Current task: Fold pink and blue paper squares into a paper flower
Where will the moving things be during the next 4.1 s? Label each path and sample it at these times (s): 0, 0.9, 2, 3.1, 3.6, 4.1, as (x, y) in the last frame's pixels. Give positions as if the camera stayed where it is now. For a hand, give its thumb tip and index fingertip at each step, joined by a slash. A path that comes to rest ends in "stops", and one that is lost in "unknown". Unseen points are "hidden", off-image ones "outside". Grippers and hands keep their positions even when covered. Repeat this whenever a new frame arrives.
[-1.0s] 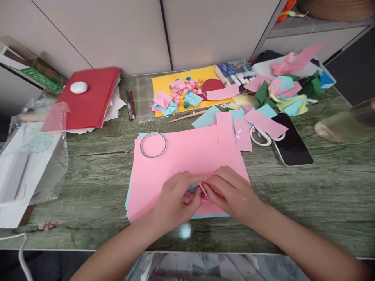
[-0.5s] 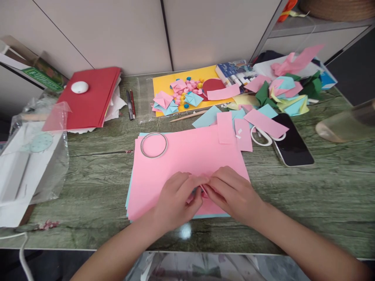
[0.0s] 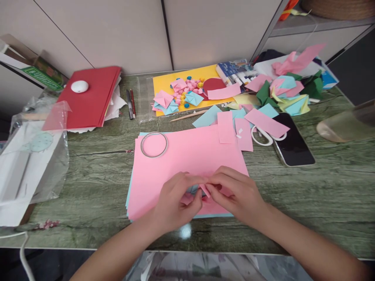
pink and blue origami flower: (199, 190) (201, 190) (194, 192) (197, 198) (196, 186) (196, 183)
left hand: (197, 192)/(206, 182) (198, 190)/(208, 185) (199, 186)/(199, 166) (197, 192)/(207, 178) (198, 181)/(192, 157) (196, 178)/(193, 160)
right hand: (209, 186)/(205, 186) (212, 181)/(208, 187) (229, 150)/(221, 147) (206, 184)/(216, 189) (210, 179)/(214, 186) (208, 184)/(213, 182)

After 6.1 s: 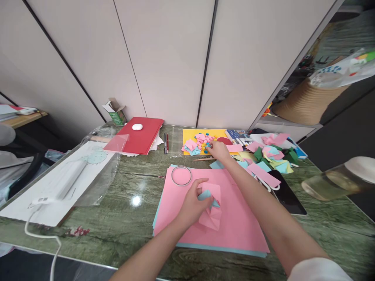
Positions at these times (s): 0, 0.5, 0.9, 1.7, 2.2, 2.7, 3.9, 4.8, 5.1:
pink and blue origami flower: (210, 205) (210, 203) (214, 210) (220, 211) (220, 211) (222, 212) (224, 215) (227, 217) (229, 219)
folded blue paper unit: (215, 159) (220, 175) (227, 194) (233, 206) (234, 206) (234, 206) (237, 205) (238, 211) (238, 212)
left hand: (215, 198)/(208, 181) (214, 197)/(214, 193) (217, 205)/(221, 195) (223, 206)/(225, 200) (224, 206)/(221, 204) (226, 207)/(224, 203) (226, 213)/(226, 209) (226, 223)/(235, 209) (227, 225)/(237, 212)

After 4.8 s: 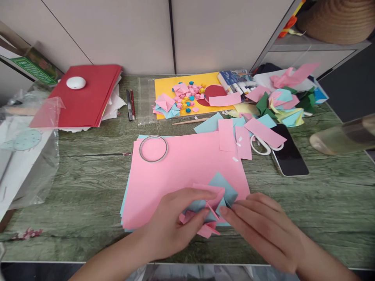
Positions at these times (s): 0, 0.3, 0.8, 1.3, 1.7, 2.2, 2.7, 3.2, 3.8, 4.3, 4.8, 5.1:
pink and blue origami flower: (206, 209) (208, 211) (208, 212) (206, 211) (206, 211) (205, 212) (205, 209) (205, 209) (204, 201) (202, 198) (206, 196) (208, 195)
folded blue paper unit: (224, 192) (224, 193) (223, 195) (222, 195) (221, 195) (219, 197) (216, 201) (215, 202) (215, 185) (210, 183) (215, 182) (221, 183)
left hand: (204, 215)/(218, 197) (205, 219)/(221, 202) (205, 214)/(220, 197) (206, 212)/(217, 196) (206, 211)/(216, 196) (208, 203)/(213, 189) (209, 199)/(210, 187) (208, 199)/(209, 187) (204, 204)/(210, 188) (201, 204)/(209, 192) (202, 205)/(206, 182) (204, 198)/(195, 168)

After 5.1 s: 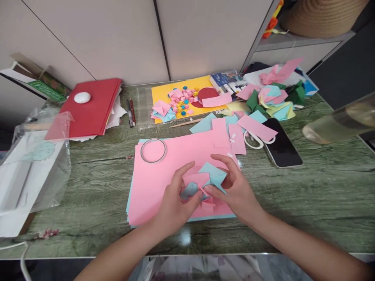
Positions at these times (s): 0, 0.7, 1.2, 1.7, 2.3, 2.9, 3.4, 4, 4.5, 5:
pink and blue origami flower: (202, 188) (199, 184) (198, 183) (196, 186) (194, 191) (196, 191) (194, 186) stops
folded blue paper unit: (213, 176) (210, 172) (209, 170) (204, 170) (201, 173) (201, 175) (198, 173) (197, 175) (199, 170) (197, 169)
left hand: (200, 191)/(191, 165) (197, 187)/(190, 163) (197, 186)/(189, 161) (201, 186)/(198, 178) (198, 185)/(194, 185) (200, 184)/(196, 189) (197, 181)/(191, 186) (196, 179)/(191, 189) (199, 182)/(195, 180) (199, 182)/(195, 176)
right hand: (206, 186)/(211, 159) (200, 183)/(207, 160) (202, 181)/(208, 159) (201, 179)/(208, 156) (197, 187)/(204, 161) (198, 188)/(204, 161) (205, 179)/(206, 157) (204, 181)/(206, 161) (204, 178)/(207, 160) (202, 178)/(205, 162)

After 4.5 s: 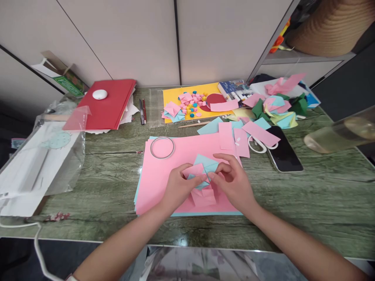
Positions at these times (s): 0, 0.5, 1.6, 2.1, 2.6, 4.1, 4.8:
thin tape roll: (162, 148) (162, 148) (195, 160) (192, 160) (194, 164) (166, 142) (166, 142)
left hand: (207, 177)/(202, 176) (206, 177)/(202, 172) (201, 176)/(202, 171) (200, 178)/(203, 174) (202, 180)/(205, 177) (205, 175)/(197, 155) (207, 176)/(189, 181)
right hand: (211, 174)/(214, 157) (209, 174)/(212, 160) (212, 177)/(207, 159) (219, 171)/(214, 166) (218, 171)/(214, 171) (214, 172)/(210, 169) (210, 177)/(217, 153)

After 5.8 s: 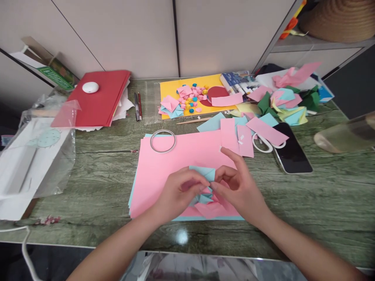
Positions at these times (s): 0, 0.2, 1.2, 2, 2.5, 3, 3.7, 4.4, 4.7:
pink and blue origami flower: (205, 192) (206, 196) (209, 193) (209, 195) (209, 194) (207, 192) (200, 182) (194, 182) (194, 182)
left hand: (205, 186)/(208, 187) (205, 186)/(208, 188) (203, 184)/(209, 187) (203, 185)/(208, 188) (204, 186)/(208, 188) (204, 185)/(208, 187) (203, 181)/(199, 175) (199, 182)/(194, 177) (199, 180)/(193, 174)
right hand: (213, 183)/(221, 150) (212, 183)/(220, 152) (215, 183)/(210, 184) (222, 185)/(210, 186) (228, 186)/(210, 186) (228, 186)/(210, 185) (219, 190)/(206, 182) (214, 186)/(204, 181) (223, 179)/(214, 168)

